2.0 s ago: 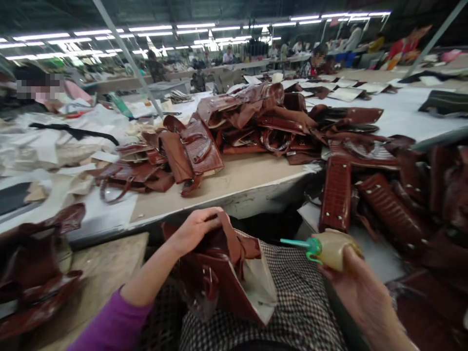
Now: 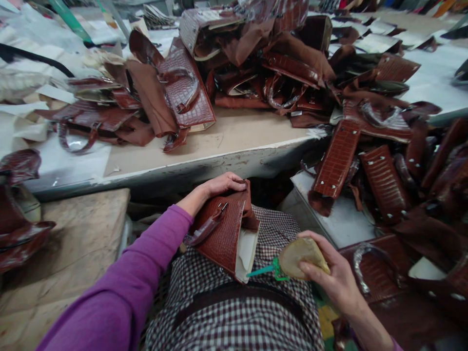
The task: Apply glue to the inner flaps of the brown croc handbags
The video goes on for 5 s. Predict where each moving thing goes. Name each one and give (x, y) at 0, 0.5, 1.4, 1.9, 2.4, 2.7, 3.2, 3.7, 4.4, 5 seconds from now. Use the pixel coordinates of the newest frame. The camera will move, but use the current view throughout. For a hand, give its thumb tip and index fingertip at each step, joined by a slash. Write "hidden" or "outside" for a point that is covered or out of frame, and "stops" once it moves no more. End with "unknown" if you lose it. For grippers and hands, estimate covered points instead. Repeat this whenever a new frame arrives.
glue squeeze bottle with green nozzle: (300, 258) (301, 264) (300, 264) (339, 251) (316, 242) (301, 233) (295, 232) (296, 241) (297, 237) (296, 236)
brown croc handbag: (225, 232) (227, 233) (226, 231) (226, 241) (212, 226) (212, 230) (212, 236) (209, 240) (207, 242) (204, 245)
left hand: (248, 190)/(239, 193) (249, 191)/(241, 193) (250, 191)/(242, 194) (229, 187)/(232, 196) (222, 219)/(229, 221) (217, 225)/(227, 226) (219, 235)/(231, 237) (218, 247)/(232, 248) (216, 251)/(230, 255) (214, 254)/(227, 255)
right hand: (301, 260)/(301, 236) (302, 266)/(302, 242) (301, 265)/(301, 243) (351, 246)/(335, 236) (319, 244)/(321, 230) (302, 233)/(306, 221) (295, 232)/(297, 221) (296, 239)/(298, 227) (297, 236)/(301, 225) (298, 236)/(301, 226)

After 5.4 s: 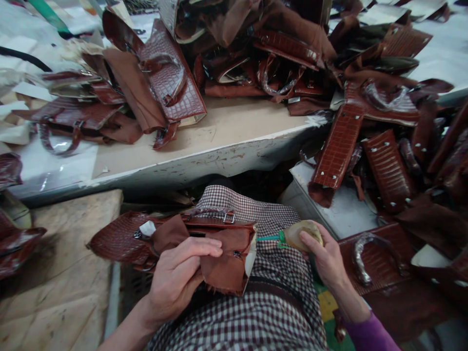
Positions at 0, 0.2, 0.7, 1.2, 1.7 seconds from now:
glue squeeze bottle with green nozzle: (301, 235) (297, 242) (303, 264) (301, 264) (302, 257)
right hand: (302, 234)/(302, 225) (297, 240)/(299, 230) (302, 258)/(298, 250) (301, 258)/(296, 252) (301, 252)/(300, 241)

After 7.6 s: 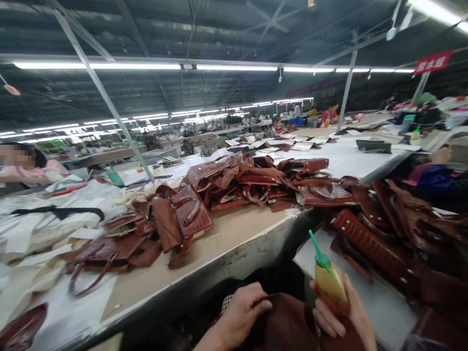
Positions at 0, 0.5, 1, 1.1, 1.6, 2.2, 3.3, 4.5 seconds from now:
glue squeeze bottle with green nozzle: (331, 286) (312, 284) (295, 282) (305, 285) (347, 327) (350, 334) (332, 329) outside
brown croc handbag: (285, 327) (261, 334) (235, 342) (236, 336) (246, 340) outside outside outside

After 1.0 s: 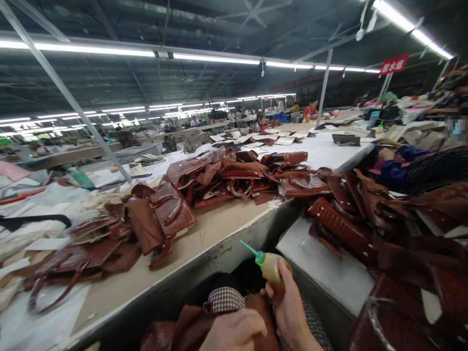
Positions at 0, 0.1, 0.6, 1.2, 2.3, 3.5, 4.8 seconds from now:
glue squeeze bottle with green nozzle: (273, 267) (282, 268) (316, 299) (319, 305) (305, 303) (318, 342) (315, 335)
brown croc handbag: (216, 330) (217, 324) (227, 326) outside outside outside outside
left hand: (249, 328)/(263, 334) (239, 314)/(250, 317) (232, 275)/(232, 288) (239, 289)/(242, 298) (238, 287)/(240, 296) (241, 289)/(242, 298) (242, 291)/(244, 298)
right hand: (283, 261)/(274, 267) (289, 261)/(280, 265) (320, 286)/(309, 277) (317, 301)/(313, 281) (302, 303)/(302, 285) (314, 340)/(307, 314) (311, 332)/(306, 308)

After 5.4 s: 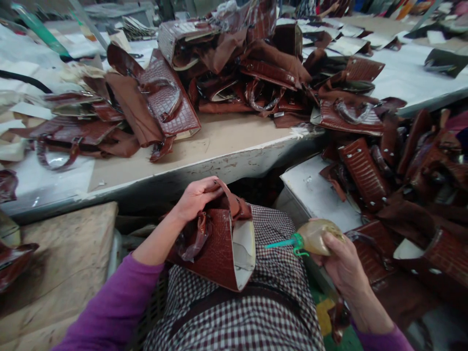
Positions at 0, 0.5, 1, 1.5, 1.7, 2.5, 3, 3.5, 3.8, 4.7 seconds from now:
glue squeeze bottle with green nozzle: (318, 237) (318, 232) (294, 221) (280, 208) (280, 213) (280, 220) (282, 221) (285, 229) stops
brown croc handbag: (216, 241) (190, 233) (195, 222) (199, 209) (199, 208) (199, 212) (197, 216) (194, 227) stops
left hand: (226, 190)/(227, 195) (207, 222)/(216, 221) (208, 213)/(214, 214) (209, 196)/(214, 195) (209, 197)/(214, 195) (209, 201)/(214, 200) (209, 207)/(217, 206) (204, 216)/(210, 221) (212, 223)/(217, 227) (209, 222)/(214, 226)
right hand: (323, 233)/(312, 224) (320, 229)/(319, 223) (294, 220)/(297, 211) (278, 207)/(284, 198) (278, 213)/(281, 203) (277, 218)/(281, 208) (279, 222)/(283, 210) (284, 226)/(285, 220) (282, 227)/(288, 219) (278, 225)/(281, 220)

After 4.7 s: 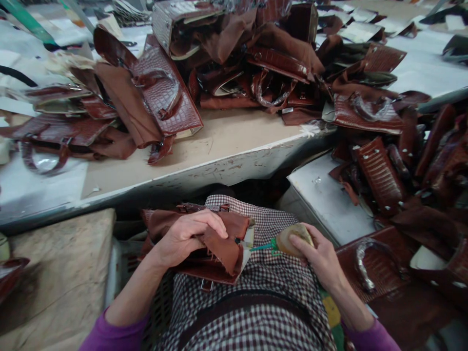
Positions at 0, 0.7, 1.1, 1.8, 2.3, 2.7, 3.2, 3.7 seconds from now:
glue squeeze bottle with green nozzle: (294, 241) (292, 254) (294, 247) (297, 246) (294, 248) (292, 250) (324, 245) (351, 248)
brown croc handbag: (199, 245) (201, 245) (201, 245) (201, 243) (201, 243) (201, 242) (189, 225) (183, 224)
left hand: (218, 239)/(223, 242) (217, 240)/(221, 243) (220, 238)/(225, 241) (221, 236)/(225, 241) (220, 237)/(225, 241) (218, 235)/(225, 238) (216, 207)/(216, 209) (187, 165)/(196, 172)
right hand: (291, 235)/(292, 228) (291, 246)/(286, 245) (292, 241)/(291, 237) (296, 241)/(296, 236) (293, 242)/(294, 238) (291, 251)/(297, 237) (331, 241)/(321, 238) (352, 241)/(330, 234)

